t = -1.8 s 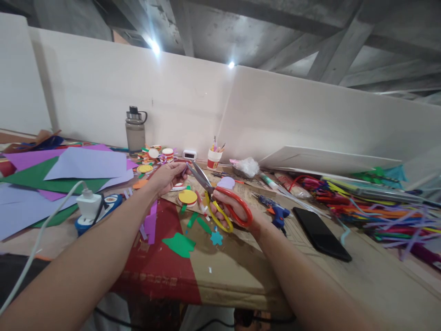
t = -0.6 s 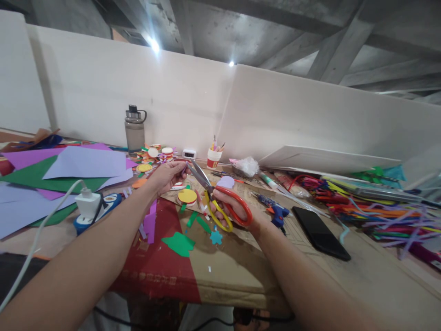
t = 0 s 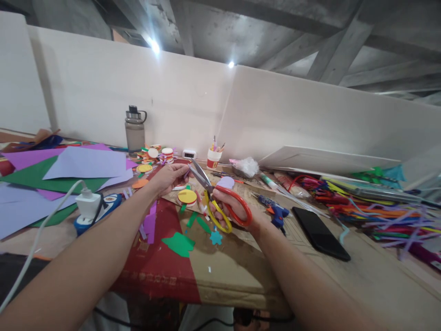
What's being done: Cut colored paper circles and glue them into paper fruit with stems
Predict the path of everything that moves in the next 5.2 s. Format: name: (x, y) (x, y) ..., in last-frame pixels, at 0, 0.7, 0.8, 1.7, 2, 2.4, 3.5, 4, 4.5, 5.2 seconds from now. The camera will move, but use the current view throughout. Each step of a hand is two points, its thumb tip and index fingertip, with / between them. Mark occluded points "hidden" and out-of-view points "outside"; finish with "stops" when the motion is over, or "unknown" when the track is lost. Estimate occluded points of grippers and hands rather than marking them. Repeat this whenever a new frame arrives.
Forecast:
red and yellow handled scissors: (217, 198) (220, 199) (219, 198) (225, 196) (217, 204) (216, 202) (202, 188) (206, 211) stops
left hand: (191, 167)/(191, 174) (192, 168)/(191, 173) (192, 168)/(191, 173) (195, 170)/(193, 175) (193, 167)/(193, 173) (196, 169)/(197, 174) (193, 166)/(197, 170) (202, 175)/(207, 179) (192, 166)/(197, 170) (203, 175)/(206, 181)
right hand: (214, 192)/(208, 202) (213, 193)/(209, 204) (213, 193)/(209, 204) (215, 188)/(215, 195) (219, 205)/(221, 198) (219, 199)/(220, 196) (215, 186)/(213, 197) (197, 205)/(189, 203) (185, 204)/(177, 206) (203, 176)/(201, 173)

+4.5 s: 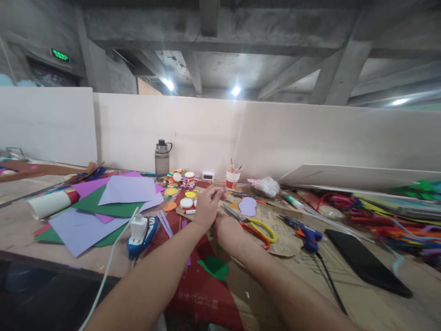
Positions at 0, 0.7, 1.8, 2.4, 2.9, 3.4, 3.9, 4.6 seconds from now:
left hand: (221, 189)/(225, 192) (231, 197)/(234, 202) (236, 200)/(237, 208) (234, 199)/(236, 205) (233, 200)/(237, 204) (234, 199)/(235, 206) (234, 199)/(235, 207) (237, 201)/(236, 208)
right hand: (216, 225)/(208, 226) (232, 198)/(229, 195) (237, 193)/(235, 196) (234, 196)/(234, 200) (232, 197)/(233, 200) (233, 197)/(234, 200) (234, 197)/(234, 200) (237, 195)/(236, 199)

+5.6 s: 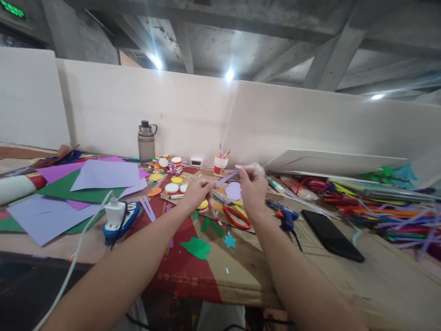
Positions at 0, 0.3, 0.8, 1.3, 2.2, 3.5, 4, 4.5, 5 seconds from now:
light purple paper strip: (226, 178) (217, 185) (213, 181) (206, 176) (215, 180) (215, 188) stops
left hand: (216, 181)/(216, 190) (211, 174)/(212, 185) (214, 175)/(216, 189) (210, 175)/(211, 178) (219, 185)/(217, 191) (216, 190)/(219, 194) (216, 189)/(217, 196) stops

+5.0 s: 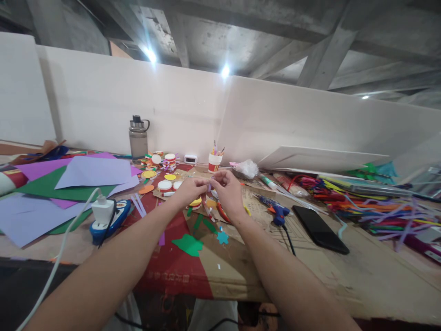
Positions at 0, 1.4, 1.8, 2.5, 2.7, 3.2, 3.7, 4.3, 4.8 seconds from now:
light purple paper strip: (209, 187) (209, 184) (212, 183) (212, 184) (212, 183) (208, 180) (204, 177) stops
left hand: (210, 188)/(210, 194) (212, 182)/(213, 189) (216, 185)/(215, 191) (216, 185)/(210, 192) (214, 184)/(209, 191) (206, 180)/(203, 182) (204, 172)/(201, 176) (203, 170)/(202, 175) (206, 173)/(203, 177)

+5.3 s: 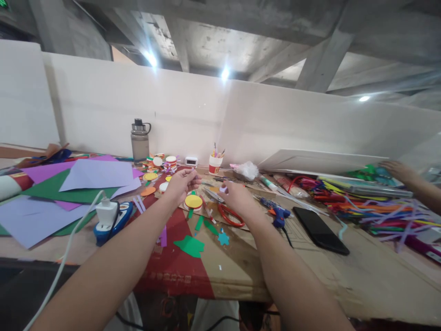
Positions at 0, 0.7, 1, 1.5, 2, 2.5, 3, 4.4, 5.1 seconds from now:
red and yellow handled scissors: (225, 208) (226, 205) (224, 182) (218, 187) (218, 195) (217, 195) stops
light purple paper strip: (197, 175) (195, 176) (192, 174) (191, 173) stops
left hand: (198, 171)/(195, 174) (196, 173)/(193, 175) (194, 172)/(191, 175) (191, 171)/(191, 174) (189, 169)/(190, 171) (189, 170)/(189, 171) (194, 170)/(192, 174) stops
right hand: (221, 193)/(222, 191) (223, 204)/(224, 199) (219, 191)/(216, 179) (211, 192)/(208, 187) (206, 195)/(212, 198) (206, 197)/(212, 199) (205, 197)/(212, 200) (207, 195)/(209, 200) (208, 195)/(213, 202)

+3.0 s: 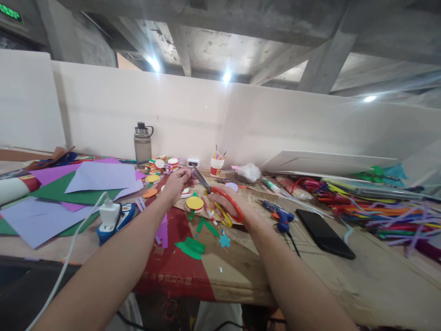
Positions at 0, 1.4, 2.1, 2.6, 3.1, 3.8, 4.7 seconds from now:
red and yellow handled scissors: (216, 196) (215, 198) (215, 197) (221, 203) (223, 208) stops
light purple paper strip: (191, 172) (191, 172) (191, 171) (190, 172) (196, 174) (209, 185) (211, 185)
left hand: (195, 171)/(193, 176) (193, 171)/(191, 175) (193, 172)/(192, 176) (191, 171)/(190, 174) (199, 176)/(196, 180) (212, 183)/(210, 185) (214, 183)/(212, 186)
right hand: (206, 198)/(213, 201) (207, 196)/(209, 201) (208, 196)/(213, 203) (220, 195)/(218, 197) (223, 207)/(225, 202) (209, 190)/(205, 189) (209, 189)/(210, 193)

